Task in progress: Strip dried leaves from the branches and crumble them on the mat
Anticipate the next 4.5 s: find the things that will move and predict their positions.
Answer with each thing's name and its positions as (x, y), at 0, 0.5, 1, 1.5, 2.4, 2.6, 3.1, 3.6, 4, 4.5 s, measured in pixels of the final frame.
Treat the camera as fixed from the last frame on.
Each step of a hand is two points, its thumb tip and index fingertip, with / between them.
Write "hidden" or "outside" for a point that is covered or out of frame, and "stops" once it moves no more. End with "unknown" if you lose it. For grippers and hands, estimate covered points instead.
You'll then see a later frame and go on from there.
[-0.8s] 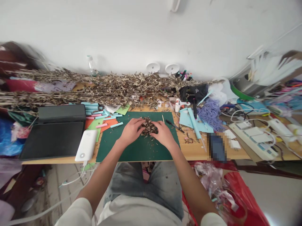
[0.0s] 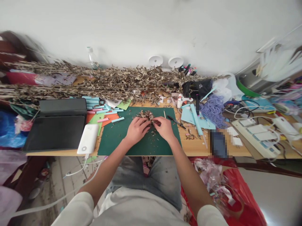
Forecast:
left hand: (148, 126)/(151, 121) (151, 121)/(153, 117) (149, 120)/(151, 118) (150, 118)/(153, 114) (151, 121)/(152, 119) (151, 126)/(151, 122) (138, 124)/(137, 122) (146, 126)/(146, 123) (148, 127)/(148, 125) (150, 131)/(150, 128)
right hand: (155, 123)/(152, 120) (155, 120)/(151, 118) (153, 121)/(151, 116) (154, 116)/(154, 115) (152, 123)/(151, 119) (152, 123)/(151, 123) (143, 132)/(140, 131) (148, 125)/(147, 122) (151, 126)/(151, 126) (151, 129)/(150, 129)

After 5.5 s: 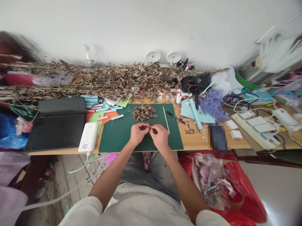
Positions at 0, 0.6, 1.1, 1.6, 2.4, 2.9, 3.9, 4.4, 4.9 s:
left hand: (150, 128)/(150, 126) (152, 128)/(151, 126) (150, 128)/(149, 125) (149, 128)/(149, 126) (149, 126)/(150, 126) (151, 128)/(152, 125) (154, 117)/(154, 116) (142, 107)/(143, 107) (144, 116)/(143, 116)
right hand: (153, 128)/(150, 128) (152, 127)/(150, 127) (152, 128)/(151, 126) (155, 129)/(152, 127) (155, 128)/(152, 128) (154, 128)/(151, 127) (155, 128)/(153, 127) (150, 119)/(149, 116) (152, 113)/(150, 113)

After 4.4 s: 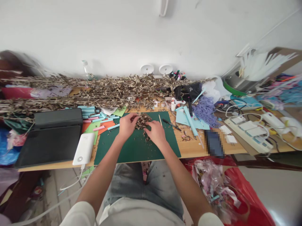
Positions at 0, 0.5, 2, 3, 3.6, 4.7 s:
left hand: (138, 116)/(139, 116) (140, 125)/(140, 124) (146, 135)/(146, 132) (143, 133)/(144, 133) (146, 133)/(145, 132) (148, 133)/(147, 131)
right hand: (146, 127)/(146, 124) (148, 122)/(146, 122) (147, 135)/(146, 132) (152, 135)/(149, 135) (148, 133)/(146, 128) (150, 135)/(147, 130)

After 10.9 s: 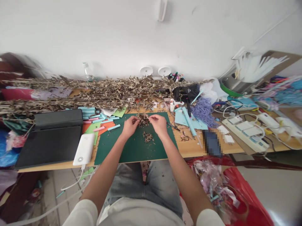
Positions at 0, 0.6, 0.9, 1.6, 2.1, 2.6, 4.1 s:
left hand: (140, 120)/(139, 121) (140, 116)/(138, 117) (144, 122)/(143, 122) (146, 136)/(146, 134) (145, 135)/(144, 134) (147, 136)/(146, 133) (147, 135)/(146, 132)
right hand: (149, 118)/(148, 119) (147, 120)/(146, 120) (147, 127)/(145, 127) (147, 135)/(145, 136) (151, 135)/(149, 134) (148, 135)/(146, 133) (149, 135)/(147, 132)

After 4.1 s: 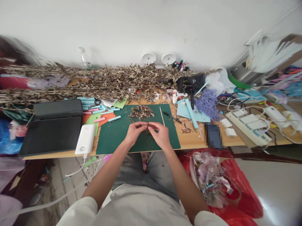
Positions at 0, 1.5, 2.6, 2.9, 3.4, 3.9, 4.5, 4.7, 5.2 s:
left hand: (148, 127)/(147, 124) (147, 127)/(147, 126) (146, 127)/(148, 126) (148, 126)/(149, 125) (148, 128)/(150, 127) (145, 127)/(150, 126) (139, 118)/(139, 119) (138, 115)/(140, 115) (139, 115)/(142, 113)
right hand: (150, 127)/(148, 124) (152, 128)/(149, 129) (152, 127)/(149, 127) (151, 127)/(149, 126) (151, 128)/(148, 127) (153, 123)/(152, 127) (154, 112)/(153, 112) (151, 116)/(150, 114) (147, 116)/(145, 114)

